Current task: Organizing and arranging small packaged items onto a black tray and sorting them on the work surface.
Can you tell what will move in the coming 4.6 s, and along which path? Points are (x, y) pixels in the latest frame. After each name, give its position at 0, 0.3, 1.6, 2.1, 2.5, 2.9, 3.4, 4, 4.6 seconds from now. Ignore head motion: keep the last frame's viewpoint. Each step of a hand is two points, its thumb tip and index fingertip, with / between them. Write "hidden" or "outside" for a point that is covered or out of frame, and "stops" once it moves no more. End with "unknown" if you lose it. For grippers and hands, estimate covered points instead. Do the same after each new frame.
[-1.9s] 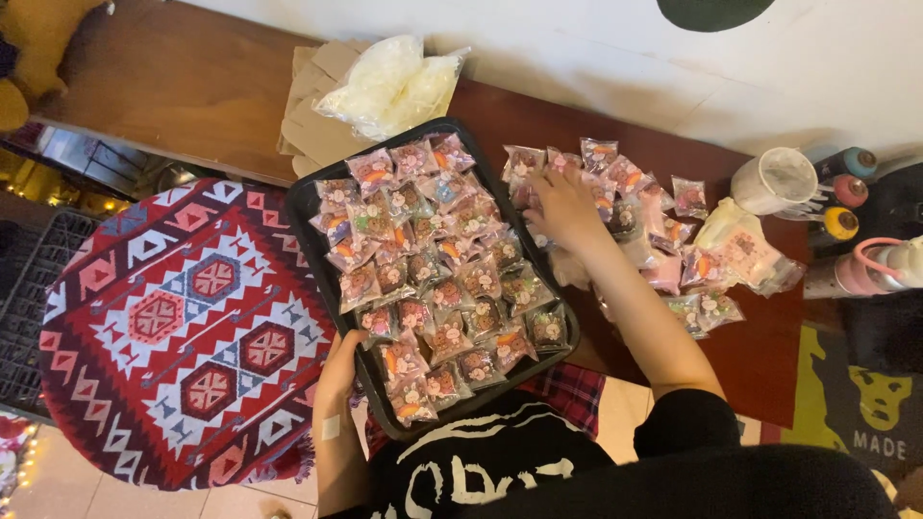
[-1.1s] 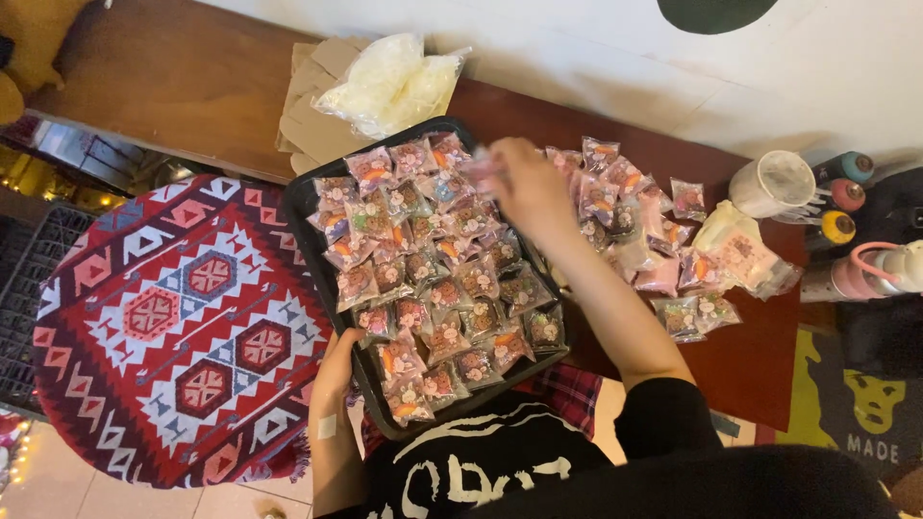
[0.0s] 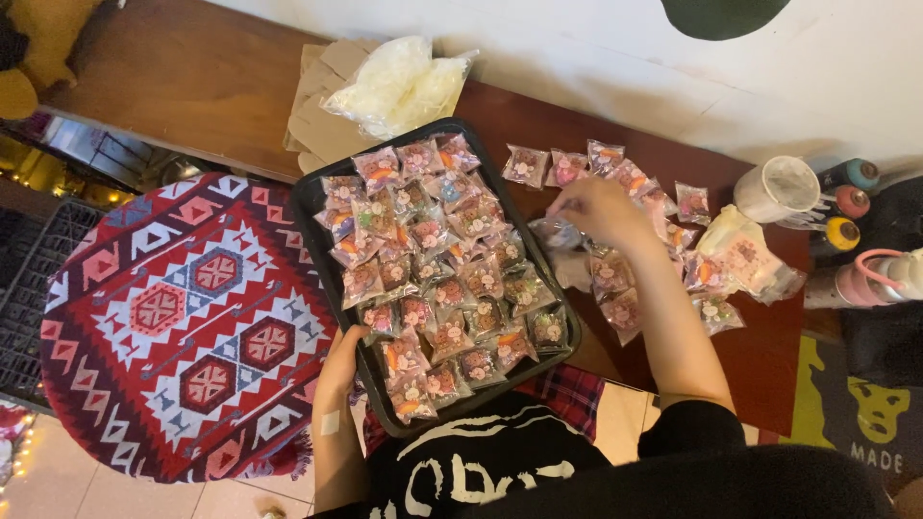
clear packet with dark pink item: (555, 231) (460, 207) hidden (426, 229) stops
pink packet with brown item: (525, 166) hidden (361, 283) (376, 283) stops
pink packet with pink item: (567, 169) (567, 169) (567, 169) (549, 161) (534, 154) (427, 278) stops
packet with orange item: hidden hidden hidden hidden hidden (599, 196) (591, 195) (475, 257) (485, 257)
clear packet with dark item: hidden hidden (556, 218) (556, 218) (556, 218) (556, 218) (556, 218) (556, 218) (536, 234)
right hand: (556, 222)/(554, 217) (471, 188)/(463, 176) (373, 292)/(369, 274) (536, 165)/(538, 133) (518, 177)/(529, 145) (422, 303)/(425, 281) (581, 221)/(584, 180) (476, 283)/(460, 250) (538, 249)/(533, 199)

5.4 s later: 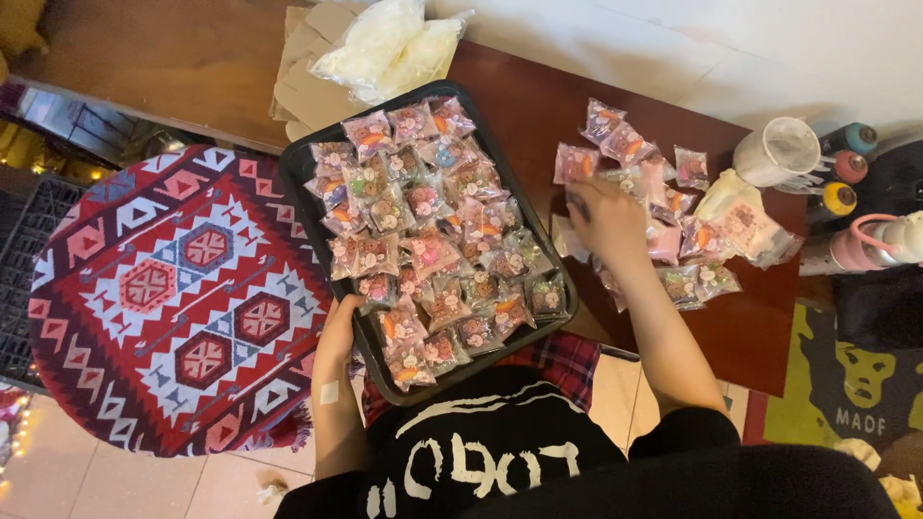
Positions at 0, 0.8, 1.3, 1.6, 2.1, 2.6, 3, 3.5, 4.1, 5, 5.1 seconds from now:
packet with purple and orange item: (581, 206) (483, 214) stops
pale pink flower-print packet: hidden hidden (576, 232) (438, 307) (427, 298) stops
beige-backed flower-print packet: (568, 238) (568, 238) (568, 238) (568, 238) (535, 200) (561, 192) (401, 282) (381, 304) stops
pink packet with magenta and orange item: (575, 164) (575, 164) (575, 164) (575, 164) (575, 164) (575, 164) (575, 164) (575, 164) (535, 189) (505, 301) (505, 301)
left hand: (358, 298)/(363, 291) (358, 302)/(365, 300) (359, 300)/(366, 295) (358, 299)/(366, 291) (358, 298)/(364, 297) (357, 296)/(364, 292) (358, 292)/(364, 289) (365, 287)/(363, 275) (352, 280)/(367, 274) stops
right hand: (566, 209)/(570, 187) (557, 244)/(550, 214) (571, 232)/(587, 223) (437, 287)/(445, 280) (547, 218)/(548, 191) (577, 196)/(580, 176) (424, 265)/(422, 260) (440, 241)/(441, 230) (536, 201)/(528, 180) (608, 246)/(615, 216) (617, 248)/(615, 221)

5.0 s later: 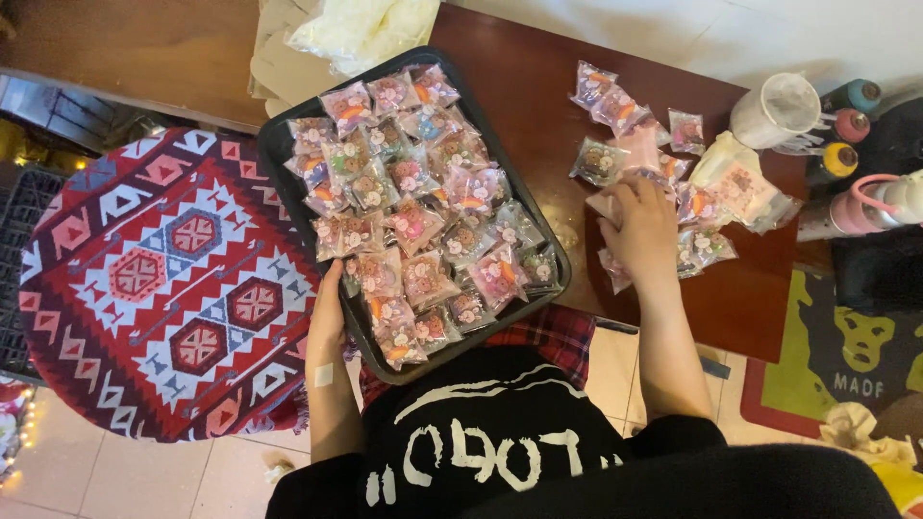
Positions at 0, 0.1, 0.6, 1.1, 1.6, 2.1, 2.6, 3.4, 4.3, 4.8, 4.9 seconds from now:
pale packet with pink item: (606, 205) (607, 203) (433, 319) (412, 307) (419, 316) stops
grey flower-print packet: (598, 161) (598, 161) (598, 161) (598, 161) (584, 166) (448, 255) stops
pink-backed flower-print packet: (639, 147) (639, 147) (639, 147) (639, 147) (639, 147) (639, 147) (627, 155) (442, 203) (433, 209) stops
pink packet with orange item: (616, 110) (616, 110) (616, 110) (616, 110) (616, 110) (616, 110) (616, 110) (616, 110) (432, 169) (429, 156) (429, 156)
right hand: (602, 222)/(609, 191) (612, 224)/(610, 196) (444, 301)/(430, 296) (431, 301)/(421, 285) (591, 187)/(586, 157) (485, 247)/(476, 226) (624, 180)/(614, 148) (451, 252)/(460, 219) (439, 192)/(432, 171) (575, 118)/(578, 81) (573, 107)/(575, 85)

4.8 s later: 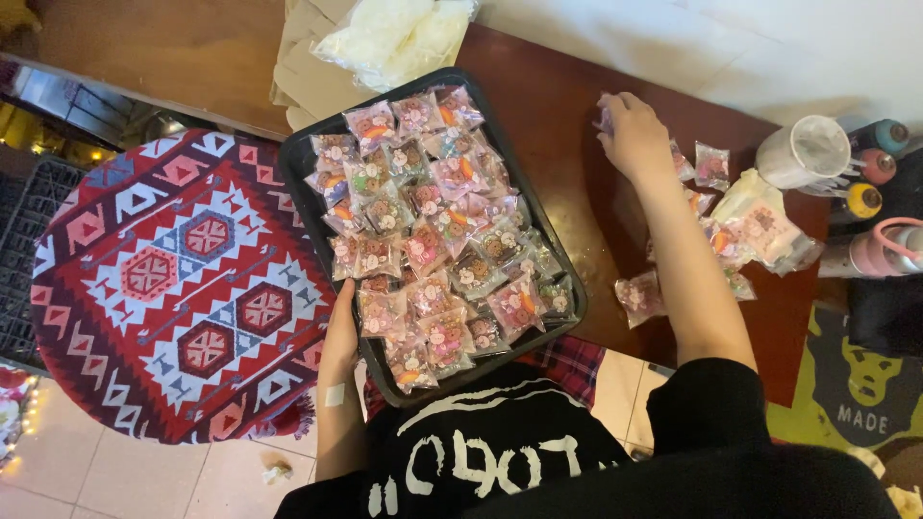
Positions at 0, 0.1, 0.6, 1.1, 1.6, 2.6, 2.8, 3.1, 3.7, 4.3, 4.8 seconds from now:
black tray: (431, 236) (432, 236) (429, 242) (428, 240) (431, 241) (424, 238) (427, 236) (434, 231) (460, 222) (462, 230) (461, 231)
packet with purple item: (609, 118) (603, 116) (422, 153) (428, 144) (428, 144) (428, 144) (428, 144) (428, 144) (428, 144) hidden hidden
clear packet with magenta item: (681, 164) (681, 164) (681, 164) (652, 166) (525, 122) (395, 183) stops
bright pink packet: (670, 249) (670, 249) (670, 249) (670, 249) (670, 249) (658, 243) (655, 243) (647, 237) (519, 246) (496, 249) (496, 249)
pink packet with red item: (639, 297) (639, 297) (639, 297) (639, 297) (639, 297) (639, 297) (639, 297) (639, 297) (639, 297) (640, 301) (635, 268)
left hand: (347, 282)/(371, 275) (348, 282)/(371, 275) (349, 284)/(374, 277) (347, 283)/(373, 279) (350, 280)/(375, 278) (334, 279)/(366, 271) (336, 277)/(368, 271) (369, 283)/(386, 285) (453, 308)/(467, 312) (431, 335)/(431, 310) (453, 335)/(419, 299)
right hand: (598, 138)/(604, 101) (597, 127)/(600, 105) (418, 187)/(411, 152) (634, 171)/(669, 119) (525, 141)/(529, 94) (647, 254)/(663, 218) (643, 259)/(653, 235) (629, 253)/(668, 210) (512, 265)/(534, 247) (619, 301)/(636, 274) (633, 261)/(653, 257)

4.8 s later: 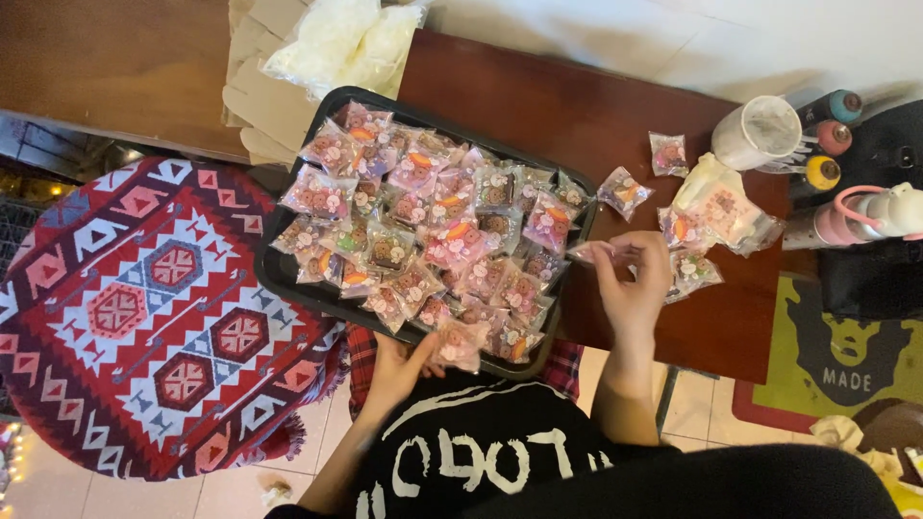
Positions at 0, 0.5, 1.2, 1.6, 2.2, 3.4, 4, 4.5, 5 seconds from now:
pink packet with red item: (594, 254) (540, 255) (545, 258) (545, 258) (545, 258) (545, 258) hidden hidden hidden
clear packet with orange and dark item: (623, 192) (623, 192) (617, 194) (437, 225) (393, 216) hidden hidden hidden hidden
pink packet with carrot-shaped item: (681, 228) (681, 228) (681, 228) hidden hidden (677, 235) (494, 246) hidden hidden
left hand: (430, 337)/(394, 304) (417, 338)/(408, 313) (394, 224)/(390, 213) (441, 219)/(441, 200) (400, 208)/(383, 181) (525, 214)/(524, 174) (425, 214)/(424, 171) (460, 232)/(461, 185) (624, 315)/(675, 289)
right hand: (597, 247)/(614, 241) (557, 239)/(559, 216) (621, 215)/(618, 183) (618, 201)/(611, 172) (634, 170)/(658, 129) (658, 258)/(679, 226) (512, 267)/(503, 254) (563, 250)/(568, 219) (684, 273)/(705, 243)

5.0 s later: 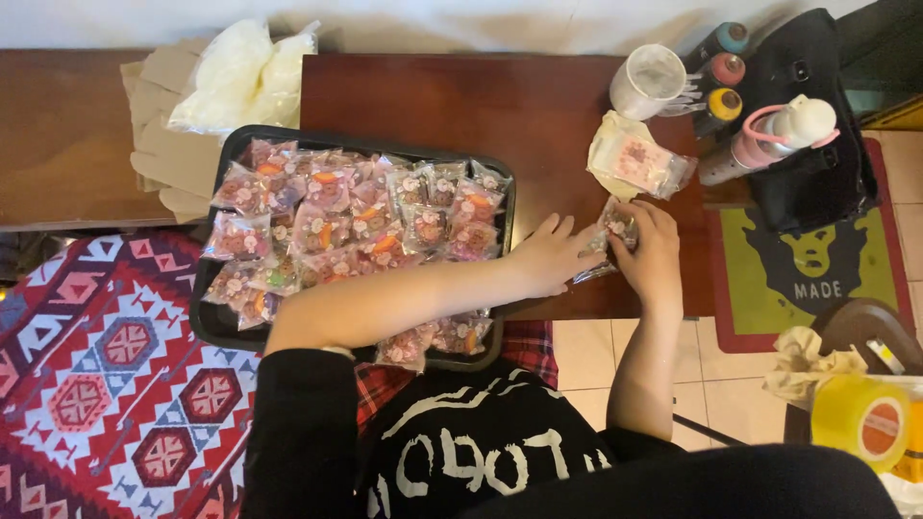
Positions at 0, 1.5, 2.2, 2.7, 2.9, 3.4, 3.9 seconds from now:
black tray: (355, 245) (355, 245) (381, 234) (434, 140) (437, 130) (444, 122) (439, 117)
clear packet with brown and green item: (591, 257) (342, 233) hidden hidden hidden hidden hidden
clear packet with green item: (619, 225) (475, 169) stops
left hand: (566, 290)/(605, 254) (327, 265)/(303, 207) (246, 275)/(227, 245) (312, 171)/(297, 147) (323, 152)/(304, 133) (295, 143)/(308, 132) (310, 152)/(293, 130)
right hand: (610, 237)/(620, 204) (450, 309)/(447, 281) (522, 256)/(532, 249) (568, 159)/(575, 154) (569, 149)/(578, 143) (577, 138)/(586, 133) (567, 127)/(573, 119)

